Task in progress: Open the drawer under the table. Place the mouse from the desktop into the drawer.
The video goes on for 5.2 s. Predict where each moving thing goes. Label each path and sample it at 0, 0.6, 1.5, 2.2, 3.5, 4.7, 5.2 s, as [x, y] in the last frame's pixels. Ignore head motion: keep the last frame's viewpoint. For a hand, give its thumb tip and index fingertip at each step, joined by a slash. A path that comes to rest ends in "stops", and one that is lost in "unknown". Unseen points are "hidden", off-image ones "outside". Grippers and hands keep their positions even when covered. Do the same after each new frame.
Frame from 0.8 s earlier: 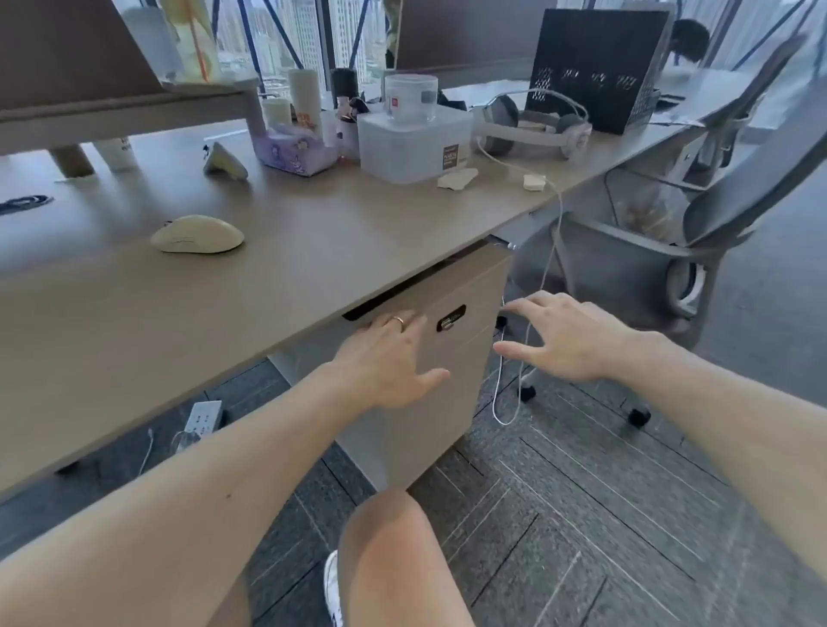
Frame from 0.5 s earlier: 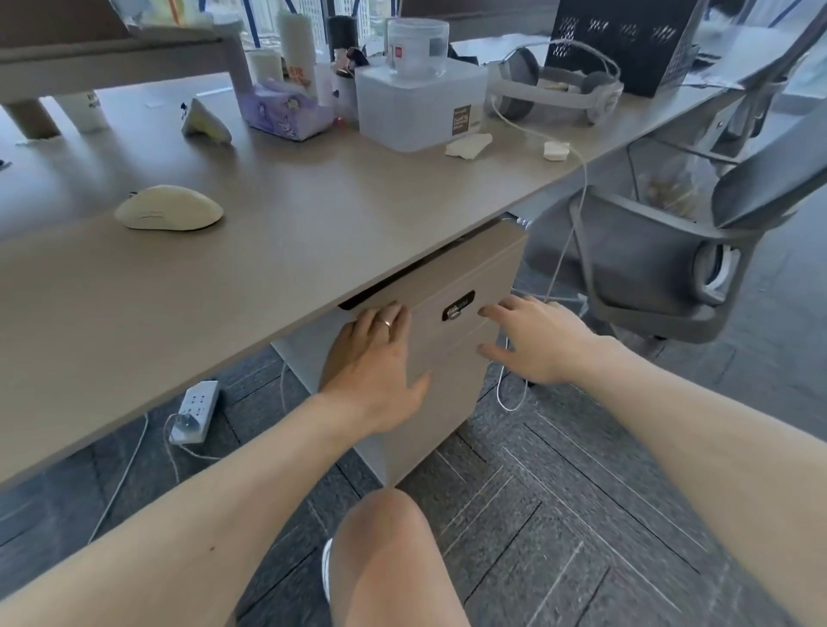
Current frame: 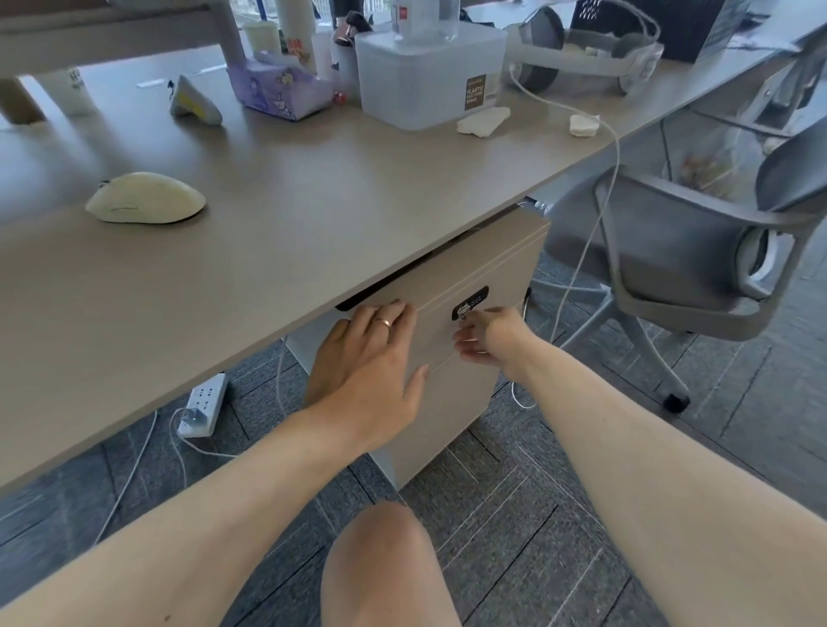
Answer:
cream computer mouse: [146, 199] [146, 199] [146, 199] [146, 199] [146, 199] [381, 223] [572, 295]
beige cabinet drawer: [463, 301] [468, 306] [516, 373] [512, 370] [536, 387] stops
left hand: [421, 366]/[407, 306] [425, 353]/[410, 303] [480, 405]/[415, 307] [498, 376]/[432, 296] [19, 292]/outside [342, 340]/[314, 260] [476, 391]/[417, 285]
right hand: [468, 317]/[461, 326] [475, 316]/[464, 323] [650, 449]/[628, 460] [669, 375]/[713, 342] [93, 220]/[94, 151] [390, 250]/[379, 183] [560, 315]/[569, 247]

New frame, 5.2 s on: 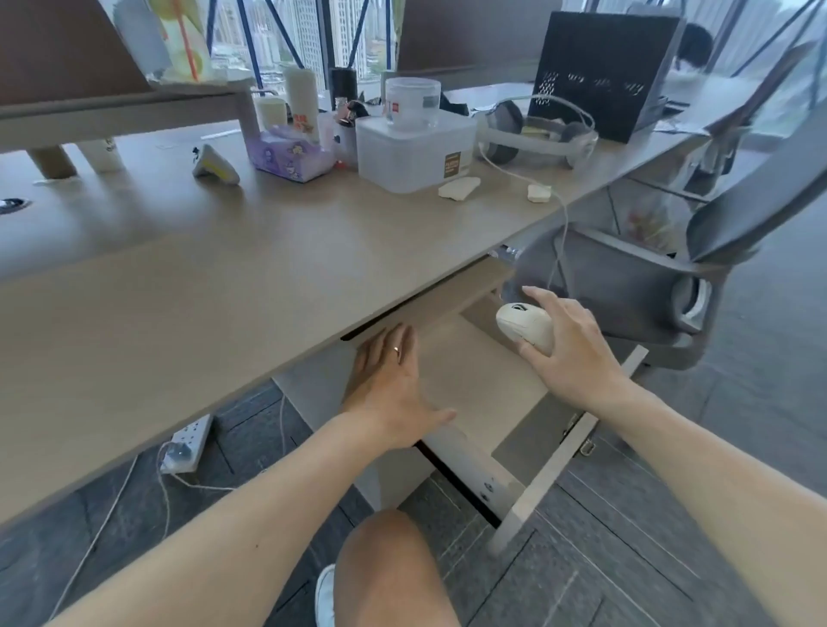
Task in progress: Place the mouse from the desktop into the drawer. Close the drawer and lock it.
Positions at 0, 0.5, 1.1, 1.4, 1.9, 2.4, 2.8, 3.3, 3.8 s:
cream computer mouse: [526, 326] [487, 362] [476, 366] [489, 365] [489, 365] [489, 365] [489, 365] hidden hidden
beige cabinet drawer: [510, 407] [510, 407] [510, 407] [510, 407] [508, 403] [500, 389] [476, 352] [460, 350] [459, 349]
left hand: [458, 404]/[409, 320] [457, 406]/[403, 331] [455, 408]/[403, 334] [455, 409]/[403, 334] [463, 415]/[407, 326] [482, 412]/[412, 328] [417, 401]/[404, 338] [379, 369]/[396, 341] [381, 367]/[397, 340]
right hand: [521, 343]/[526, 290] [496, 387]/[490, 347] [489, 396]/[487, 358] [477, 388]/[484, 345] [545, 414]/[605, 395] [512, 375]/[570, 376] [470, 341]/[495, 335] [443, 349]/[457, 317] [441, 350]/[453, 318]

